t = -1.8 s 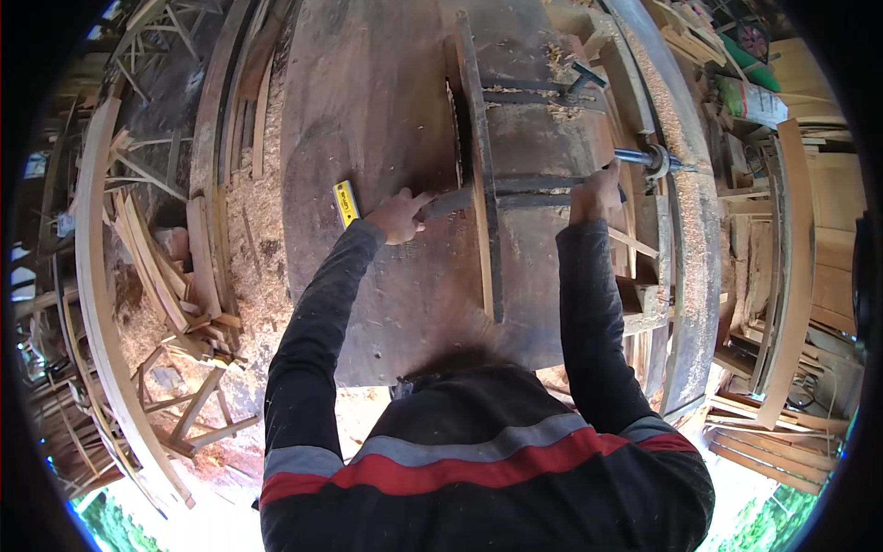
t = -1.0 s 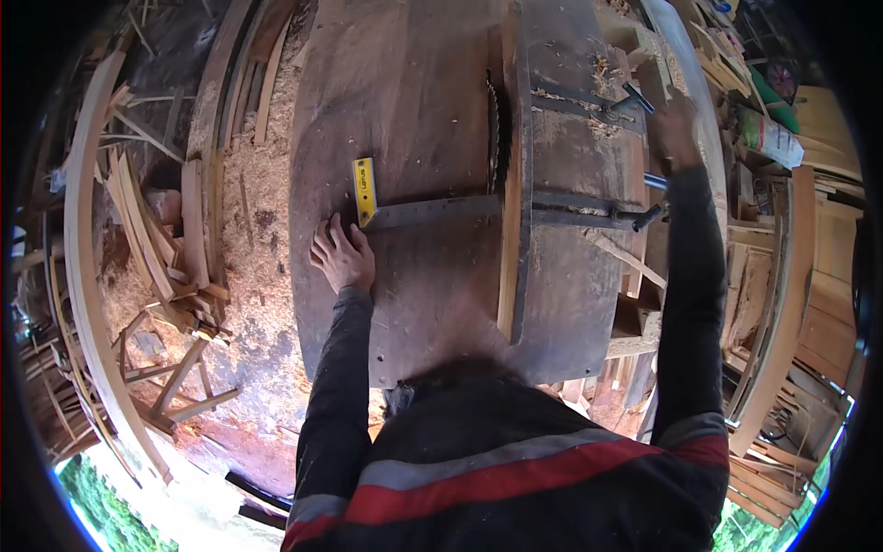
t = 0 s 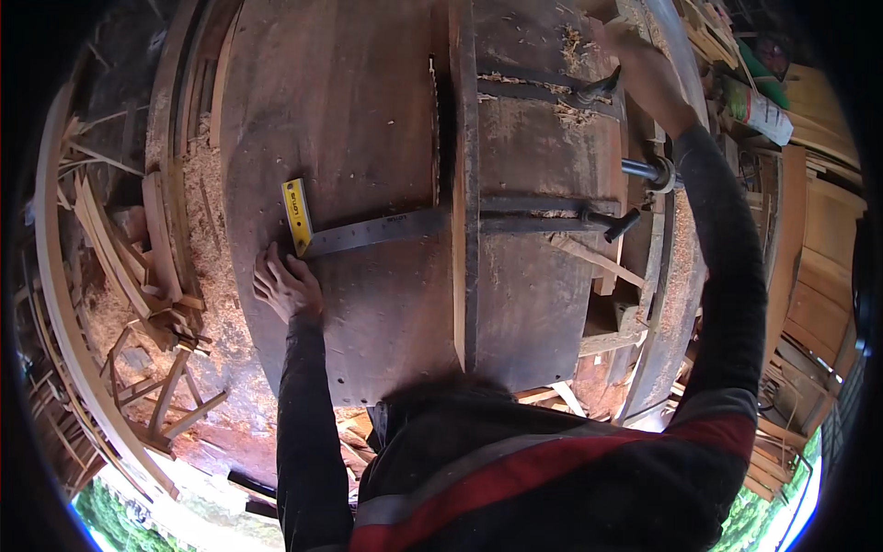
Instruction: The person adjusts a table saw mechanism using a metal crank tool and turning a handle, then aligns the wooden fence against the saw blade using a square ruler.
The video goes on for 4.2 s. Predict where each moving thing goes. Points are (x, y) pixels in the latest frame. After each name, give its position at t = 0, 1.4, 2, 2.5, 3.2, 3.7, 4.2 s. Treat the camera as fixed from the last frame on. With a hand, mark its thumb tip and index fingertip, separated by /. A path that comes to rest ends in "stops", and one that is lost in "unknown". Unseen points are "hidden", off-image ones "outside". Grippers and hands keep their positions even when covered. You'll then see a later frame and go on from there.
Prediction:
wooden saw fence: (465, 186) (472, 190) (501, 192) (506, 187) (522, 176) (536, 172) (529, 164)
black metal T-handle clamp screw: (621, 225) (614, 207) (619, 200) (616, 206) (614, 205) (612, 210) (602, 200)
black metal T-handle clamp screw: (611, 79) (637, 98) (637, 98) (637, 98) (637, 98) (637, 98) (620, 81)
left hand: (292, 258)/(274, 244) (495, 325)/(470, 288) (508, 330)/(491, 295) (509, 319)/(495, 279) (535, 323)/(517, 282) (537, 322)/(527, 284) (532, 304)/(522, 273)
right hand: (617, 59)/(611, 48) (621, 210)/(608, 198) (626, 234)/(628, 218) (608, 222)/(616, 214) (626, 201)/(625, 174) (620, 221)/(612, 209) (598, 75)/(591, 85)

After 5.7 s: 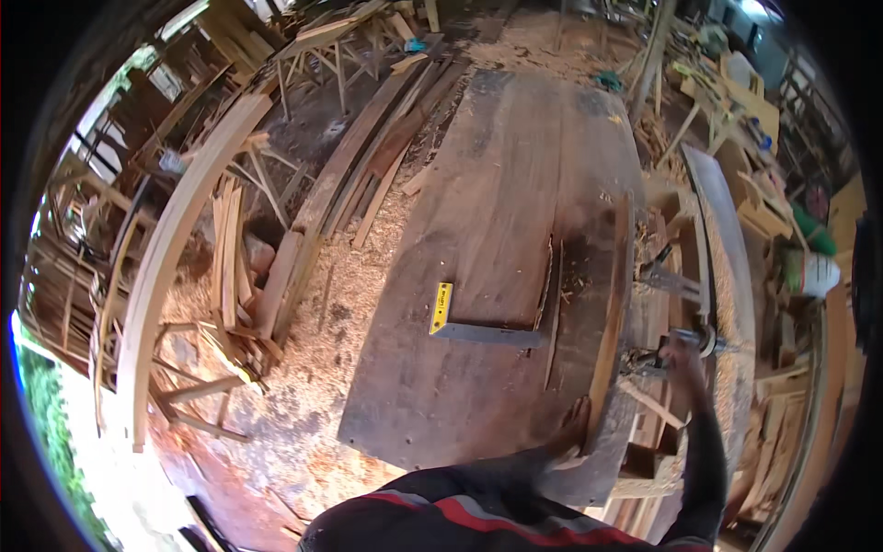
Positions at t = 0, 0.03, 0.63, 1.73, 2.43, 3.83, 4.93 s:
try square with yellow handle: (468, 333) (468, 333) (468, 333) (499, 341) (529, 338) (526, 346) (546, 327)
wooden saw fence: (614, 324) (616, 318) (615, 319) (623, 308) (617, 326) (617, 326) (621, 348)
left hand: (592, 437)/(587, 401) (591, 434)/(586, 399) (596, 427)/(592, 395) (476, 346)/(482, 330) (505, 342)/(518, 324) (519, 327)/(505, 309) (524, 328)/(520, 317)
right hand: (674, 359)/(667, 351) (675, 365)/(669, 357) (653, 424)/(656, 407) (607, 393)/(624, 375) (559, 466)/(563, 467) outside (588, 434)/(601, 429)

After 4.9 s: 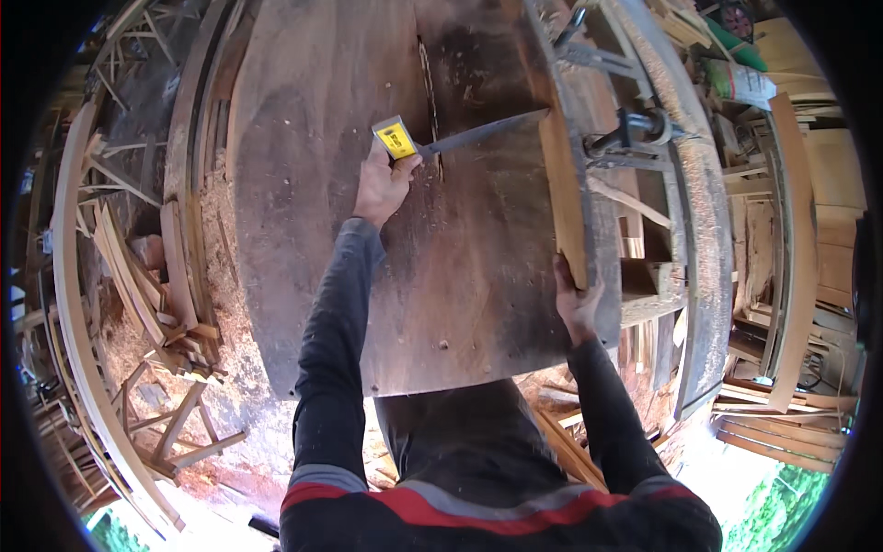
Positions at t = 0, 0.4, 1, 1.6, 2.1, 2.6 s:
wooden saw fence: (557, 138) (574, 172) (579, 167) (546, 156) (578, 179) (568, 172)
right hand: (557, 263)/(572, 251) (576, 259)/(586, 247) (591, 250)/(596, 241) (591, 229)/(631, 186) (522, 85)/(514, 48) (512, 80)/(506, 38)

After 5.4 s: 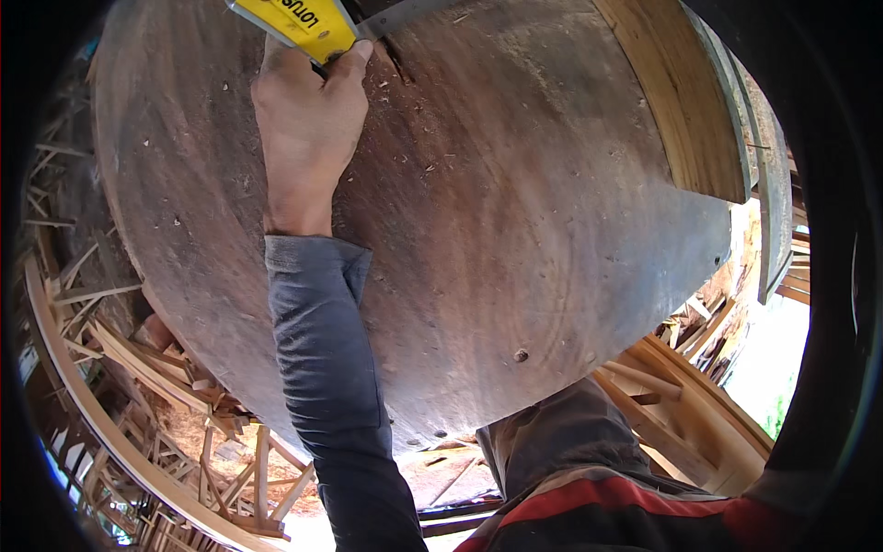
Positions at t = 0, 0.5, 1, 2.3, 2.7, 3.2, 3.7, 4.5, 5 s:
try square with yellow handle: (379, 23) (385, 19) (391, 17) (413, 11) (427, 7) (423, 13) (427, 17) (422, 32) (436, 22)
left hand: (360, 47)/(332, 41) (359, 49)/(330, 44) (353, 50)/(325, 48) (361, 47)/(337, 42) (358, 46)/(333, 21) (363, 47)/(339, 23) (368, 50)/(348, 43) (368, 61)/(351, 51) (370, 62)/(353, 46)

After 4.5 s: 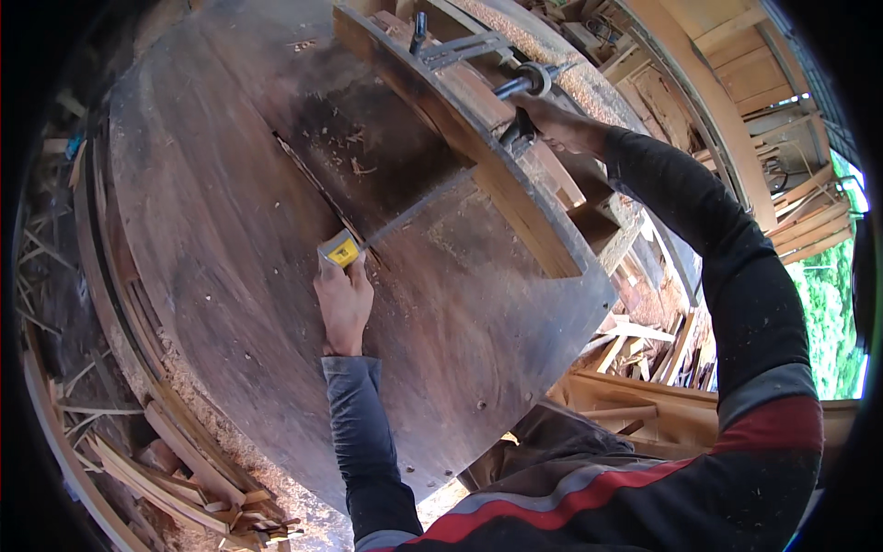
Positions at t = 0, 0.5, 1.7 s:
try square with yellow handle: (386, 230) (394, 228) (302, 129)
left hand: (360, 253)/(348, 246) (363, 255)/(351, 246) (282, 148)/(266, 147)
right hand: (514, 94)/(519, 121) (542, 140)/(534, 110) outside

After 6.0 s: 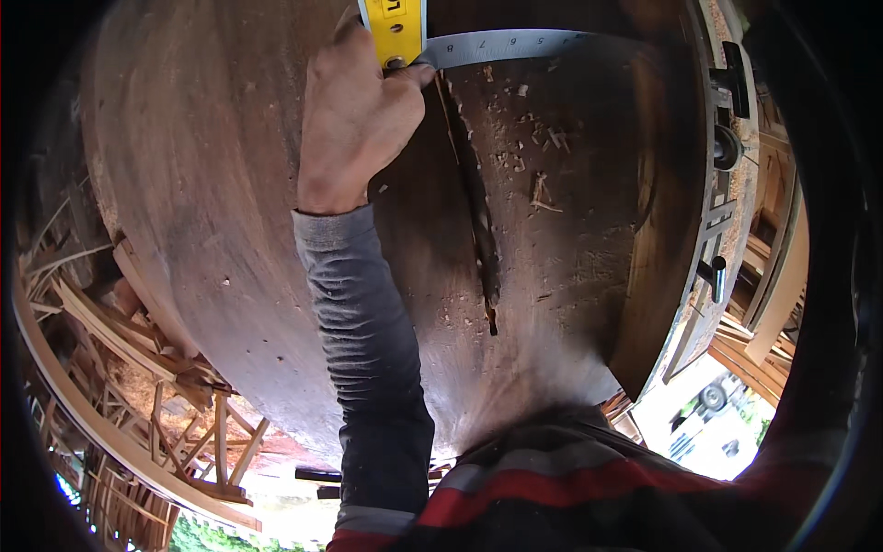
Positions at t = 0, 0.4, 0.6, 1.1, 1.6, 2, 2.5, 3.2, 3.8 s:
black metal T-handle clamp screw: (734, 80) (734, 80) (735, 78) (741, 87) (753, 88) (734, 77) (742, 86) stops
left hand: (423, 63)/(404, 37) (422, 57)/(407, 34) (408, 69)/(392, 36) (420, 61)/(401, 33) (415, 63)/(394, 31) (411, 70)/(390, 30) (409, 74)/(390, 32) (418, 72)/(400, 45) (424, 68)/(402, 37)

